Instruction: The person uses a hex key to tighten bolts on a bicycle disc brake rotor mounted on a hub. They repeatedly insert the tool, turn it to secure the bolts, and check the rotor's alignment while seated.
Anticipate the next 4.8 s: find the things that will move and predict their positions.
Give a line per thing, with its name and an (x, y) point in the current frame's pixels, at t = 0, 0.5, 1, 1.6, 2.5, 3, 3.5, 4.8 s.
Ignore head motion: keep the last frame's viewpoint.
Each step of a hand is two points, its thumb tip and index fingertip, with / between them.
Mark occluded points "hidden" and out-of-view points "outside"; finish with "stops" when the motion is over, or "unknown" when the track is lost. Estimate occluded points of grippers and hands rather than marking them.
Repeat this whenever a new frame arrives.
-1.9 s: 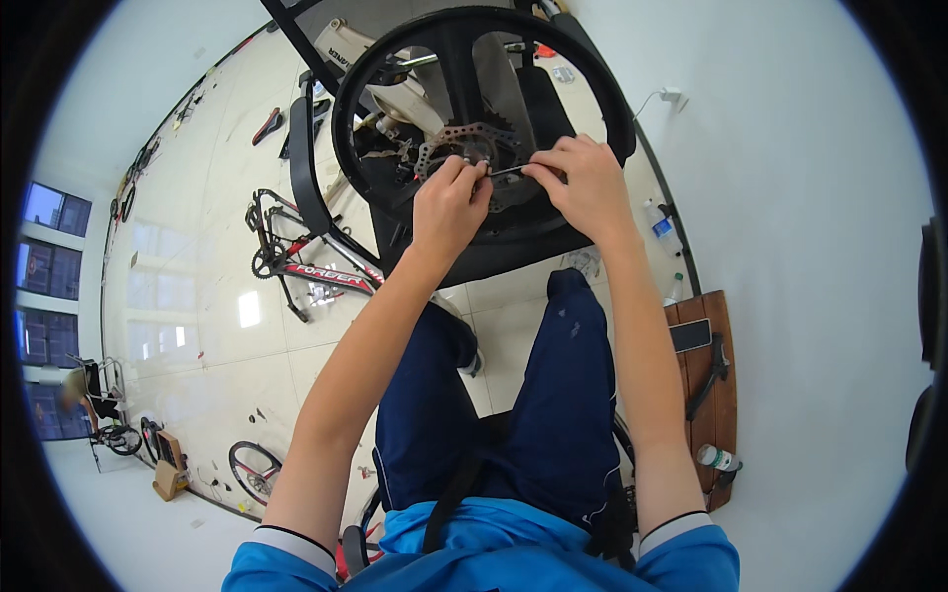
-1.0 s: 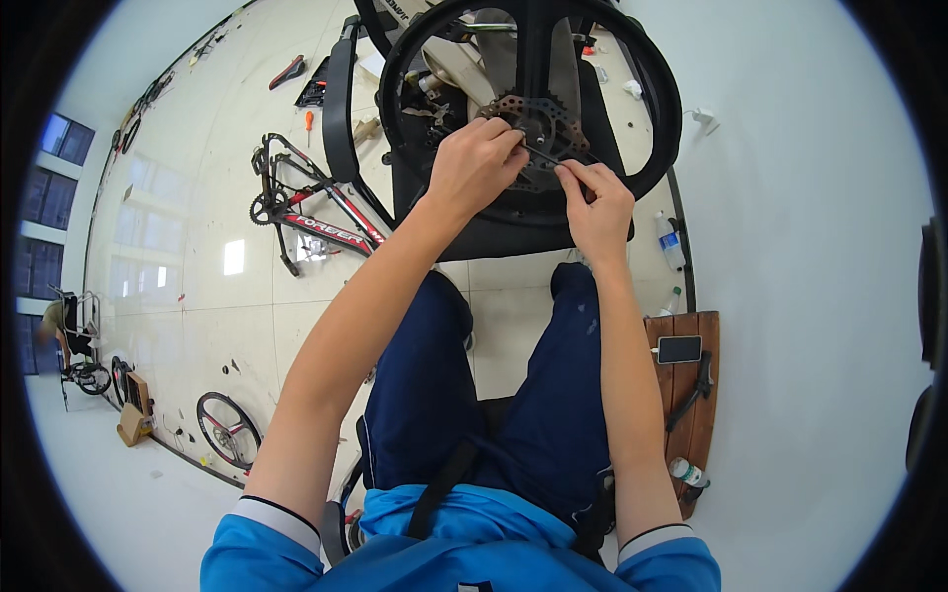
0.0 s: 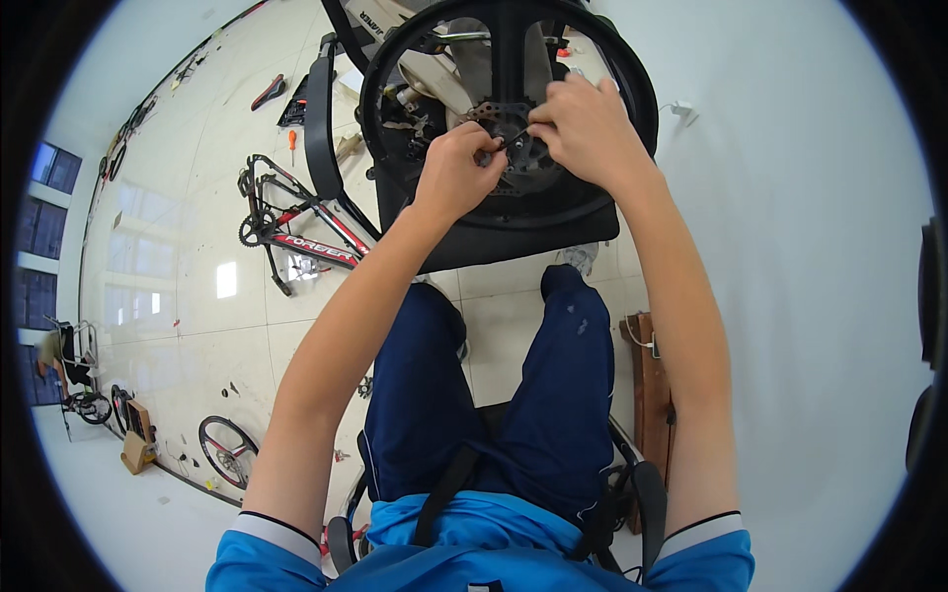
black L-shaped hex key: (514, 139) (497, 149) (507, 159) (488, 144) (505, 270) (499, 222) stops
left hand: (500, 152)/(492, 150) (486, 161)/(478, 154) (486, 166)/(483, 155) (489, 160)/(481, 161) (493, 296)/(496, 309) (495, 250)/(506, 266) (486, 232)/(505, 253) (516, 204)/(494, 210)
right hand: (539, 127)/(542, 125) (526, 142)/(526, 133) (531, 161)/(531, 153) (505, 123)/(506, 124) (529, 227)/(524, 223) (507, 180)/(500, 184) (504, 176)/(499, 181) (505, 171)/(495, 179)

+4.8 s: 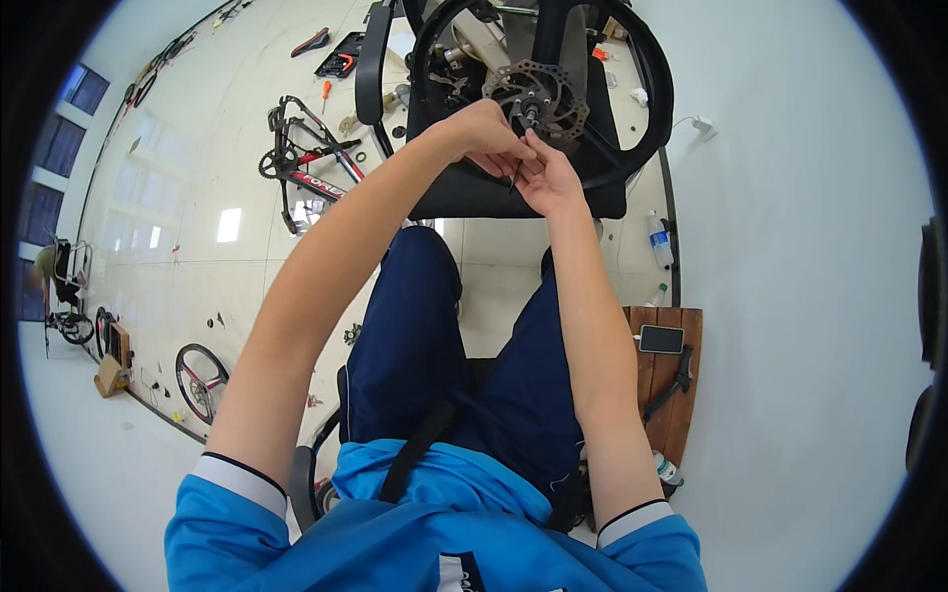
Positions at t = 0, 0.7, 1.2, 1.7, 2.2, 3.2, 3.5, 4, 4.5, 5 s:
black L-shaped hex key: (517, 172) (515, 161) (518, 163) (516, 164) (513, 163) (527, 161) (494, 244) (488, 307) (494, 274) (529, 161)
left hand: (535, 155)/(515, 160) (526, 155)/(513, 161) (528, 150)/(530, 157) (522, 148)/(527, 156) (526, 144)/(524, 159) (529, 152)/(529, 157) (498, 236)/(503, 239) (489, 305)/(493, 306) (495, 266)/(499, 265) (531, 163)/(541, 174)
right hand: (530, 130)/(519, 136) (530, 130)/(517, 133) (533, 135)/(517, 134) (535, 133)/(520, 133) (535, 127)/(528, 129) (535, 125)/(519, 128) (525, 140)/(521, 142) (505, 173)/(509, 177) (514, 224)/(498, 231) (543, 138)/(533, 141)

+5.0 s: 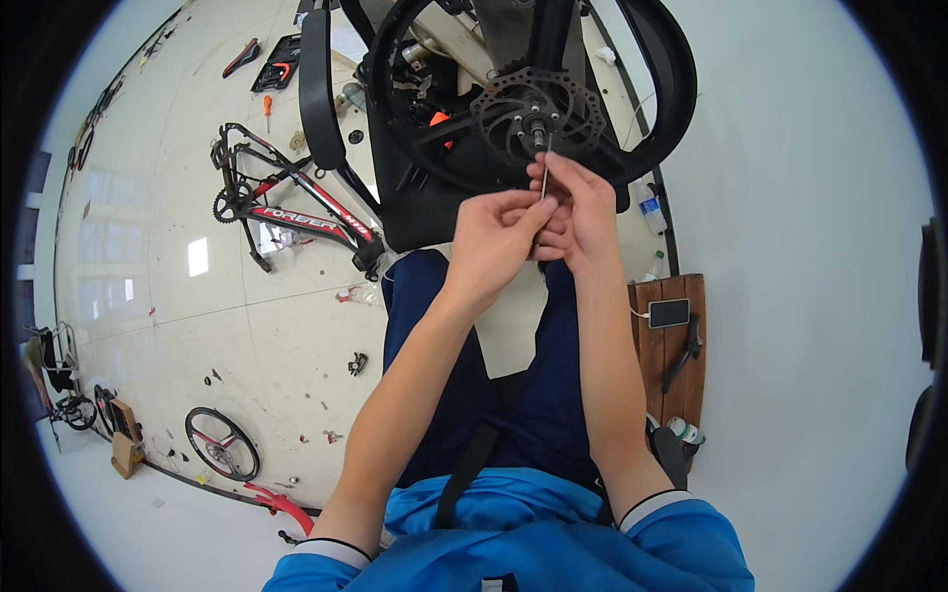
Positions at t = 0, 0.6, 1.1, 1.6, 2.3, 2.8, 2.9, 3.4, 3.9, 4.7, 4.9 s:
black L-shaped hex key: (544, 189) (546, 187) (558, 185) (525, 180) (524, 177) (543, 160) (540, 160) (528, 172) stops
left hand: (550, 198)/(560, 204) (558, 170)/(556, 186) (561, 151)/(571, 167) (555, 156)/(546, 182) (560, 152)/(529, 163) (568, 137)/(555, 156) (569, 145)/(558, 168) (560, 144)/(535, 168) (543, 136)/(520, 153) (555, 148)/(538, 158) (550, 145)/(549, 161)
right hand: (555, 158)/(541, 159) (556, 132)/(547, 144) (565, 137)/(542, 141) (544, 137)/(529, 146) (543, 121)/(530, 130) (551, 120)/(539, 124) (552, 119)/(541, 122) (551, 120)/(539, 124) (541, 112)/(535, 123) (554, 112)/(552, 127) (551, 112)/(549, 126)

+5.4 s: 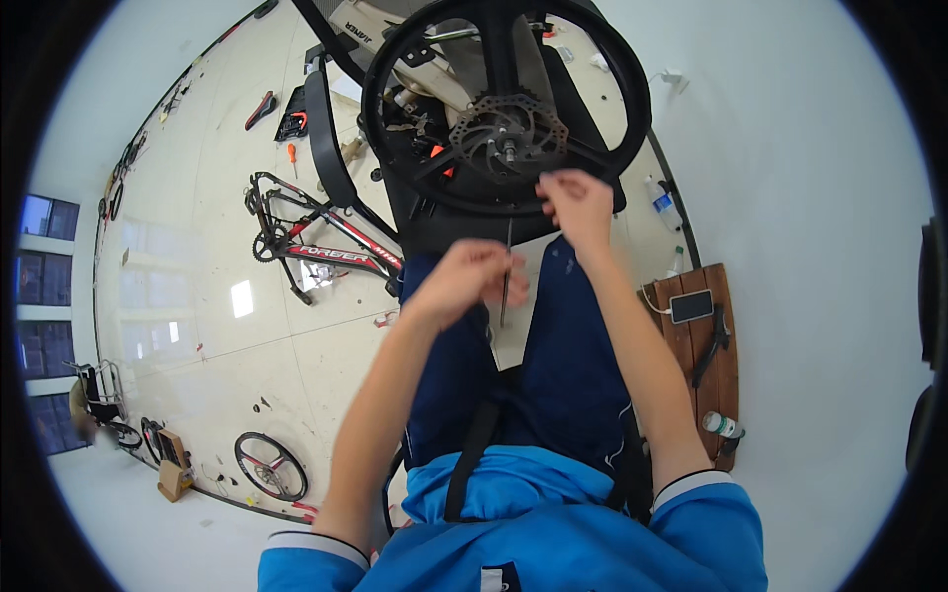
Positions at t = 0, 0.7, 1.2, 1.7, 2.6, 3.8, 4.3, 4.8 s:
black L-shaped hex key: (507, 274) (492, 241) (493, 198) (509, 189) (513, 169) (504, 179) stops
left hand: (509, 257)/(521, 263) (495, 230)/(501, 235) (504, 157)/(509, 175) (508, 158)/(517, 175) (512, 143)/(510, 152) (503, 144)/(505, 150) stops
right hand: (541, 185)/(541, 188) (507, 214)/(502, 220) (512, 157)/(499, 166) (521, 203)/(494, 218) (527, 217)/(513, 181) (513, 180)/(500, 179) (512, 175)/(497, 178) (509, 174)/(498, 185)

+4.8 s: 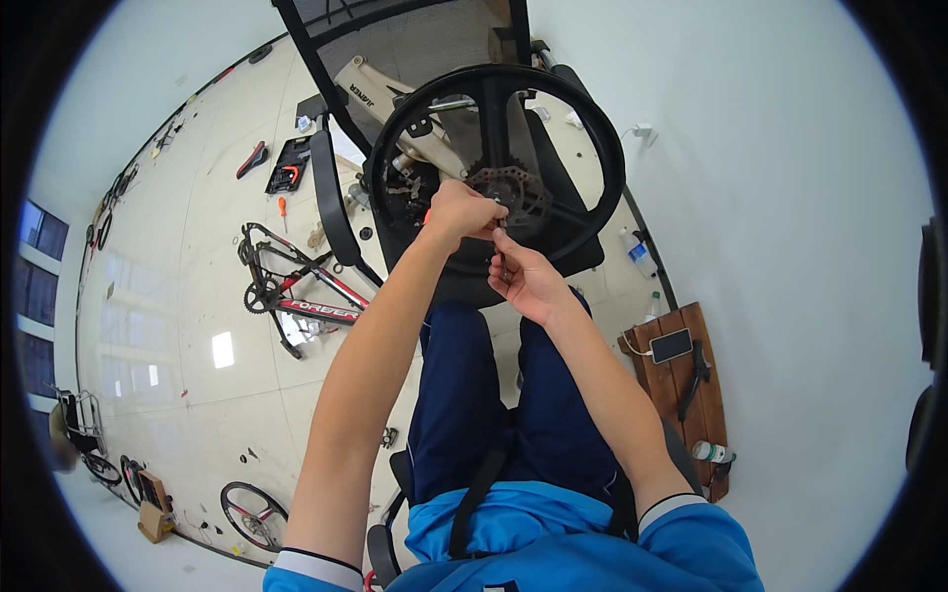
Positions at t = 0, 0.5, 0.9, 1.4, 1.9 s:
black L-shaped hex key: (501, 241) (500, 248) (512, 257) (561, 370) (522, 305)
left hand: (500, 210)/(492, 218) (499, 198)/(488, 212) (490, 199)/(485, 209) (490, 256)/(485, 253) (503, 262)/(501, 275)
right hand: (501, 236)/(491, 246) (502, 233)/(498, 242) (503, 236)/(498, 250) (562, 370)/(556, 378) (523, 303)/(514, 316)

